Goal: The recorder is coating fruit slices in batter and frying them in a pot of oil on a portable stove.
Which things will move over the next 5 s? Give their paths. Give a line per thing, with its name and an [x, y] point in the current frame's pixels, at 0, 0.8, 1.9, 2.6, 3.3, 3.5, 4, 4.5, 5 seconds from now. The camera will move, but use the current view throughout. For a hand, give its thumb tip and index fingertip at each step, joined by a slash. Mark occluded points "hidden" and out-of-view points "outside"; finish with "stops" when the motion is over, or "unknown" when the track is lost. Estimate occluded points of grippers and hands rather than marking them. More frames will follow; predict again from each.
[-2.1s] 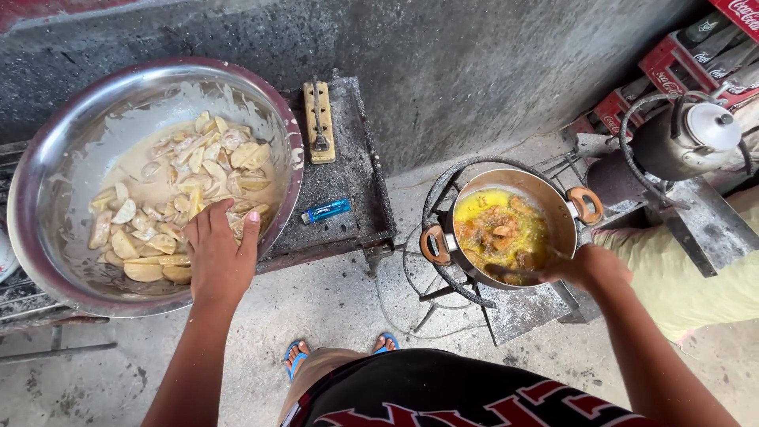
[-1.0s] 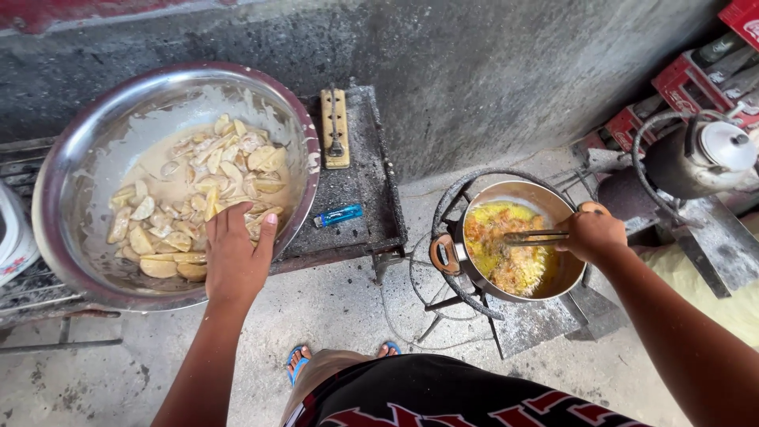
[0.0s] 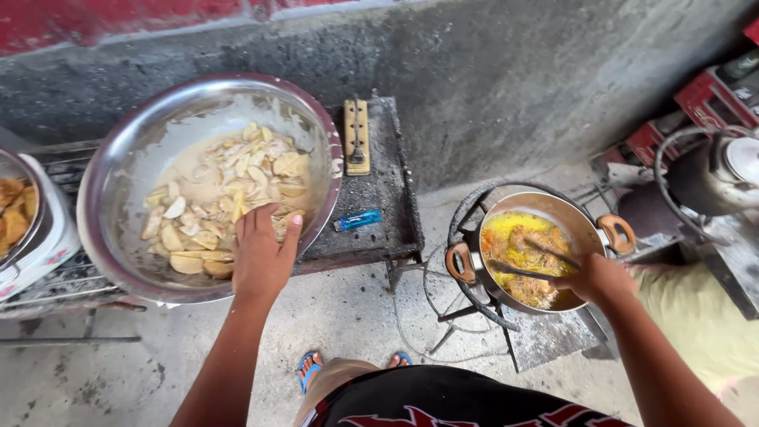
metal tongs: [541, 263] [553, 257] [383, 110] [168, 181] [158, 194] [145, 196] [139, 207] [153, 211] [228, 196]
left hand: [299, 219]/[275, 206] [288, 215]/[272, 199] [197, 288]/[209, 273] [139, 324]/[174, 271] [132, 329]/[176, 282] [133, 330]/[176, 285] [127, 334]/[165, 293] [127, 314]/[156, 273] [216, 258]/[216, 246]
right hand: [553, 289]/[575, 275] [556, 279]/[579, 278] [389, 154]/[393, 165] [167, 220]/[204, 219] [148, 238]/[192, 235] [134, 240]/[182, 237] [124, 249]/[172, 246] [137, 258]/[187, 249] [231, 242]/[263, 226]

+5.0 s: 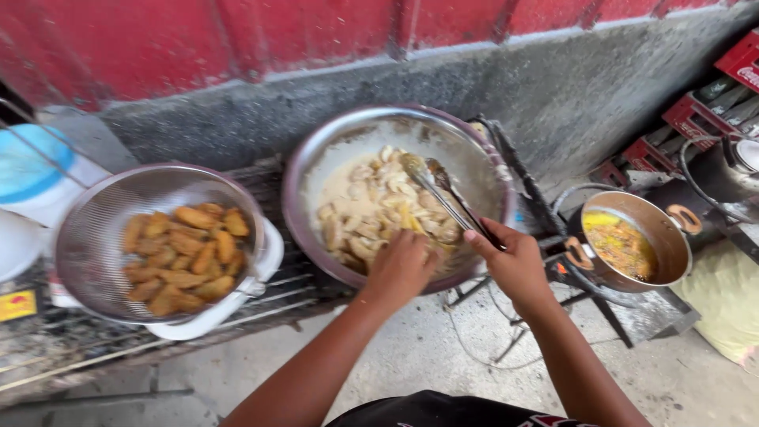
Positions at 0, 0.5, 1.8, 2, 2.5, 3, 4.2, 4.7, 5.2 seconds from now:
metal tongs: [451, 199] [596, 190] [628, 270] [621, 269] [621, 267] [653, 261] [510, 113] [212, 217] [520, 97]
bunch of golden fried fruit slices: hidden hidden hidden hidden hidden [640, 240] [486, 84] [178, 219] hidden
left hand: [442, 252]/[424, 246] [429, 232]/[415, 218] [397, 238]/[383, 233] [396, 239]/[381, 235] [394, 238]/[378, 235] [392, 236]/[378, 235] [413, 256]/[401, 250] [439, 299]/[408, 256] [437, 262]/[422, 244]
right hand: [471, 234]/[474, 223] [597, 240]/[581, 242] [633, 285]/[653, 283] [626, 283]/[648, 288] [631, 283]/[657, 295] [665, 281]/[675, 276] [537, 136]/[533, 147] [254, 227]/[249, 199] [547, 132]/[547, 131]

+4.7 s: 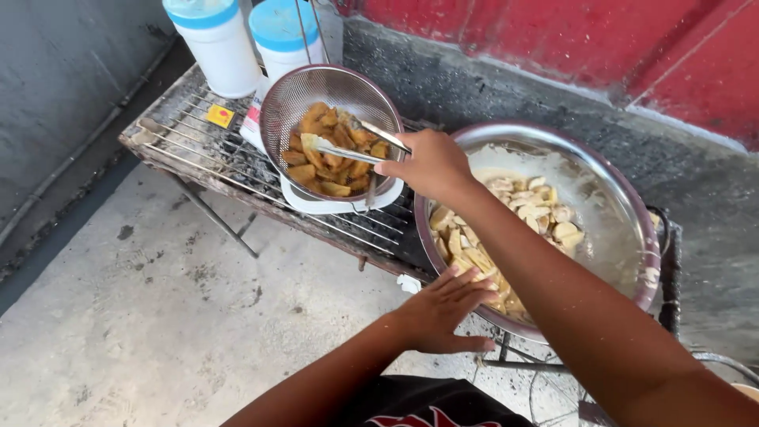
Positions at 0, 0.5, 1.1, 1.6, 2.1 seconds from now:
metal tongs: [356, 144] [756, 220] outside outside outside
left hand: [492, 350]/[490, 290] [515, 317]/[511, 289] [530, 294]/[516, 269] stops
right hand: [380, 172]/[391, 147] outside outside outside outside

